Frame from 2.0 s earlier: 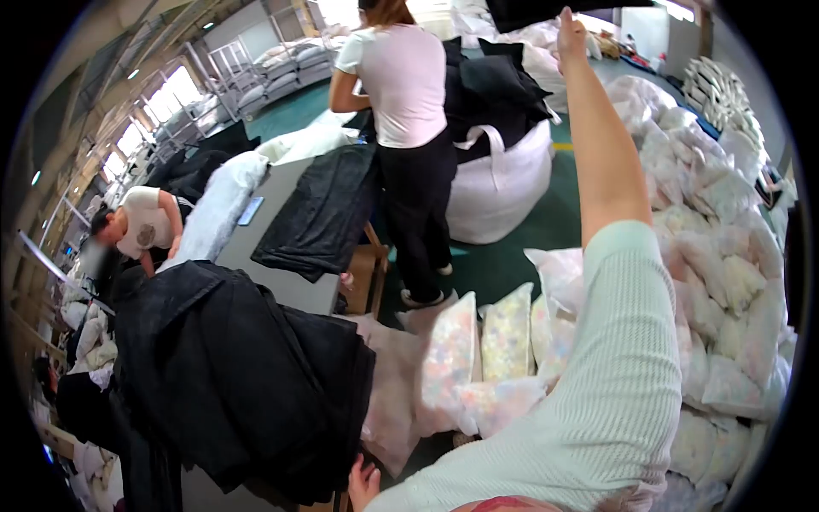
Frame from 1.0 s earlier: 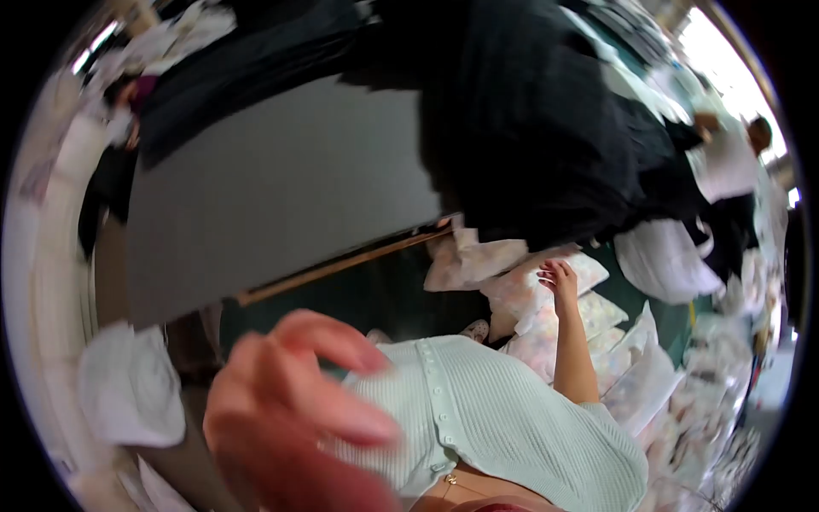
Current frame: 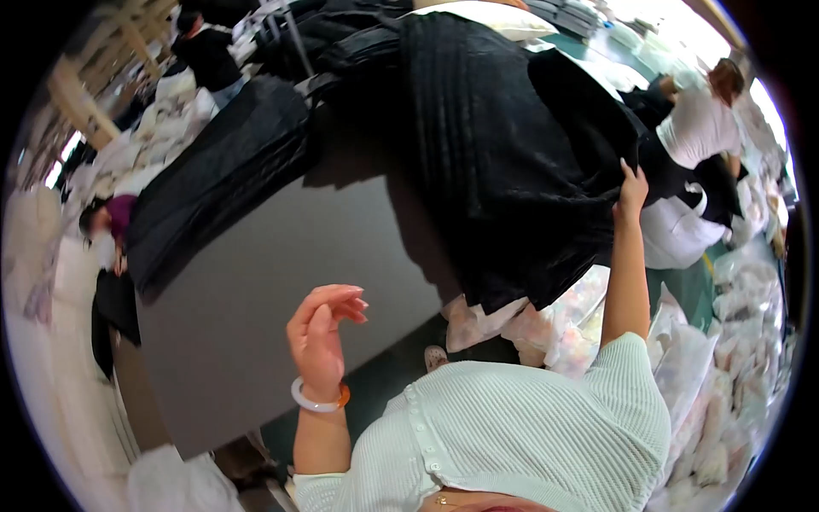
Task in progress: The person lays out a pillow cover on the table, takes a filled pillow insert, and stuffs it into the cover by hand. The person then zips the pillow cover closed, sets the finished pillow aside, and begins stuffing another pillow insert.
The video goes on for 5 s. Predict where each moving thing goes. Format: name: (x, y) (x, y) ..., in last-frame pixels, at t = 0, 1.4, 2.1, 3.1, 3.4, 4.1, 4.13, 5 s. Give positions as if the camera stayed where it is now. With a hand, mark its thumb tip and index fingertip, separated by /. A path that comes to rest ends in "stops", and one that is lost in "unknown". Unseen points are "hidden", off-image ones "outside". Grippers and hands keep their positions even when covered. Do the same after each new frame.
stack of black pillow covers: (563, 128) (517, 137) (573, 131) (564, 163) (589, 154) (606, 98) (603, 91) (350, 294)
left hand: (324, 315)/(352, 304) (433, 179)/(437, 175) (542, 219)/(529, 200) (559, 176)/(567, 172) (527, 179)/(530, 179) (498, 183)/(494, 156) (503, 176)/(500, 148) (236, 376)/(265, 367)
right hand: (617, 163)/(618, 155) (581, 156)/(575, 153) (647, 111)/(640, 118) (571, 231)/(587, 186) (639, 154)/(644, 145) outside outside (301, 370)/(298, 342)

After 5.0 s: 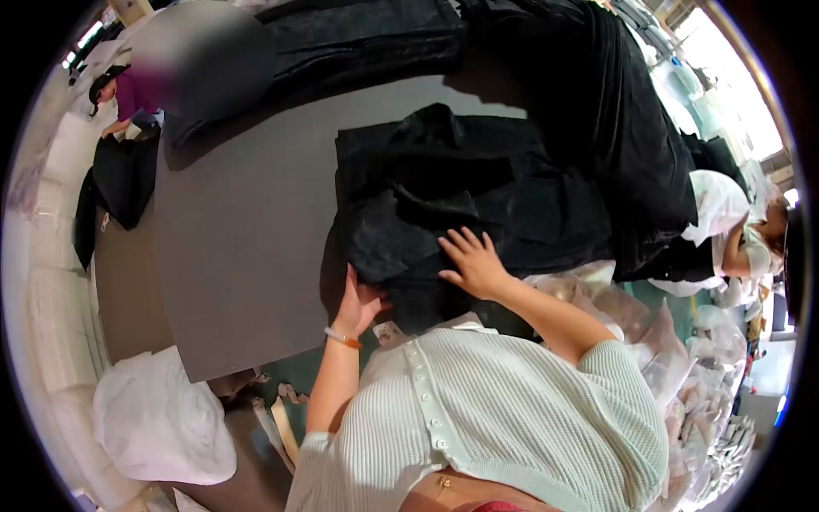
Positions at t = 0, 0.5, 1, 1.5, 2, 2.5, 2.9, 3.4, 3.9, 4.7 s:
stack of black pillow covers: (454, 205) (470, 210) (490, 197) (490, 208) (509, 153) (479, 207) (509, 211) (507, 212) (530, 206) (494, 216)
left hand: (345, 264)/(380, 259) (370, 254)/(354, 234) (351, 230)/(346, 222) (381, 249)/(368, 243) (341, 75)/(347, 68) (360, 239)/(347, 244) (363, 245)/(348, 251) (353, 237)/(349, 241) (349, 213)/(349, 217) (349, 251)/(337, 252)
right hand: (442, 269)/(442, 236) (478, 181)/(485, 194) (580, 127)/(577, 128) (592, 197)/(604, 178) (653, 95)/(649, 82) (588, 181)/(596, 170) (601, 213)/(609, 210) (601, 208)/(604, 210) (621, 181)/(620, 185) (606, 232)/(603, 235)

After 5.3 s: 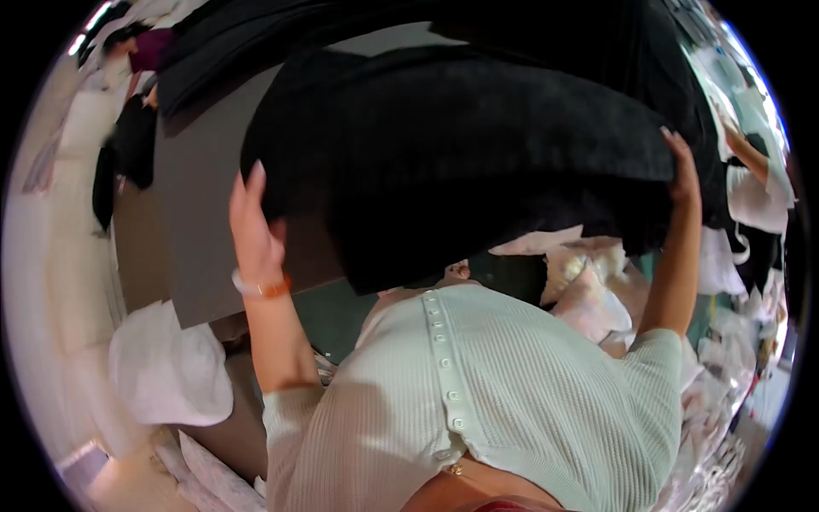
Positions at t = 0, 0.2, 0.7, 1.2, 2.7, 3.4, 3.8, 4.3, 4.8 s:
stack of black pillow covers: (454, 147) (475, 181) (491, 163) (468, 179) (472, 182) (457, 77) (454, 170) (463, 173) (400, 50)
left hand: (260, 168)/(263, 158) (346, 249)/(331, 238) (352, 255)/(338, 267) (347, 247)/(350, 249) (384, 267)/(358, 255) (258, 171)/(258, 149) (348, 240)/(321, 236) (310, 240)/(321, 233) (102, 211)/(116, 179)
right hand: (663, 130)/(656, 123) (627, 187)/(630, 181) (645, 143)/(639, 135) (604, 213)/(610, 207) (625, 203)/(619, 196) (689, 78)/(679, 62) (594, 184)/(611, 176) (606, 184)/(600, 183) (675, 37)/(652, 29)

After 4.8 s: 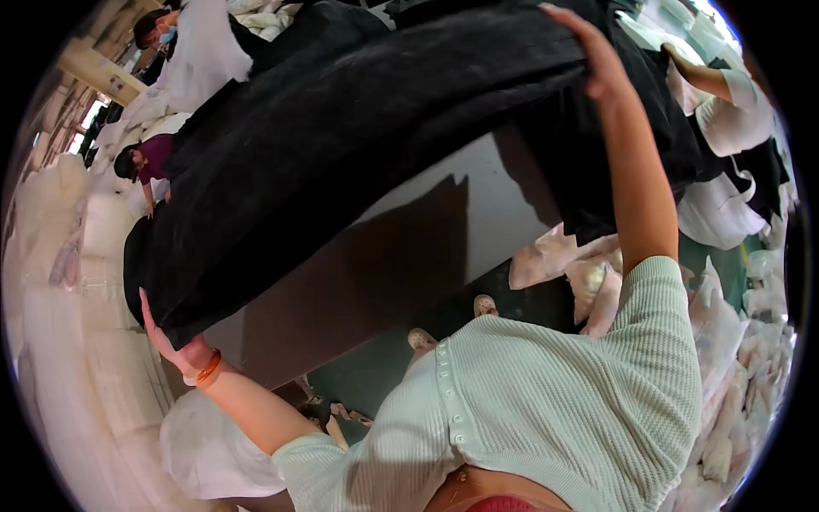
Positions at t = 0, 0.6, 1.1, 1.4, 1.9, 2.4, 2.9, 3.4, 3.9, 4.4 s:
stack of black pillow covers: (346, 141) (395, 217) stops
white pillow insert with colorful foam filling: (710, 326) (710, 326) (710, 326) (710, 326) (710, 326) (710, 326) (710, 326) (710, 326) (736, 365) (717, 357)
left hand: (149, 300)/(155, 277) (313, 318)/(309, 315) (298, 316)/(278, 310) (344, 287)/(325, 271) (347, 289)/(329, 273) (341, 287)/(327, 272) (499, 286)/(491, 281) (681, 330)/(675, 328) (697, 363)/(687, 357) (679, 328)/(678, 323)
right hand: (549, 16)/(534, 22) (518, 185)/(529, 180) (499, 169)/(511, 135) (448, 191)/(456, 162) (465, 238)/(477, 212) (524, 366)/(526, 365) (592, 384)/(589, 384) (545, 454)/(541, 451) (646, 488)/(640, 488) (610, 480)/(604, 480)

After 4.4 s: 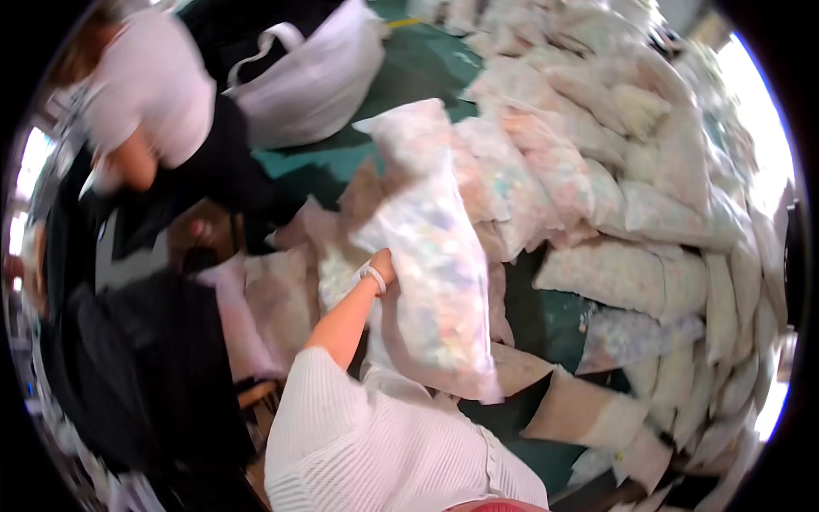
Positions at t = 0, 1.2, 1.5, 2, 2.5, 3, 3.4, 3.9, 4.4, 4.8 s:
white pillow insert with colorful foam filling: (433, 256) outside outside outside outside outside outside outside outside outside
left hand: (398, 256)/(393, 251) outside outside outside outside (206, 502)/(190, 491) outside outside outside/(209, 509) outside
right hand: (556, 410)/(552, 415) outside outside outside (217, 497)/(215, 496) (217, 490)/(213, 493) (183, 492)/(188, 505) (184, 493)/(191, 502) (190, 500)/(200, 502) (183, 502)/(164, 490)

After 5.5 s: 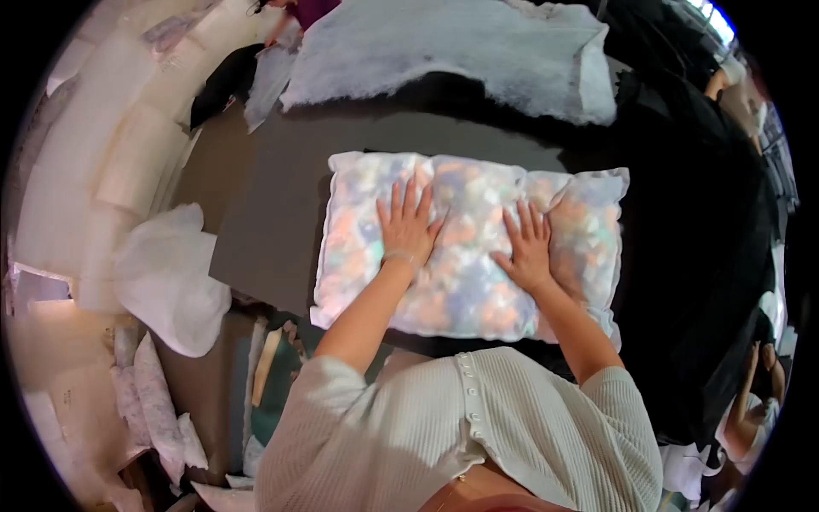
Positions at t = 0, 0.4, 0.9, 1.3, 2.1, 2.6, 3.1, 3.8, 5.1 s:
black pillow cover: hidden hidden hidden (374, 225) (445, 250) (503, 167) (519, 173) (577, 218) (520, 189)
white pillow insert with colorful foam filling: (467, 250) (489, 267) (478, 258) (479, 276) (542, 369) (412, 266) (453, 267) (463, 283) (448, 267)
left hand: (439, 223)/(427, 190) (460, 270)/(468, 236) (329, 242)/(312, 229) (472, 288)/(470, 244) (443, 230)/(446, 225) (445, 144)/(448, 148) (462, 142)/(480, 144) (575, 246)/(569, 234) (408, 232)/(402, 181)
right hand: (495, 255)/(505, 214) (452, 246)/(459, 199) (612, 213)/(643, 193) (503, 257)/(514, 236) (595, 408)/(621, 400) (416, 230)/(443, 224) (540, 258)/(590, 273) (555, 232)/(566, 228) (553, 220)/(568, 209)

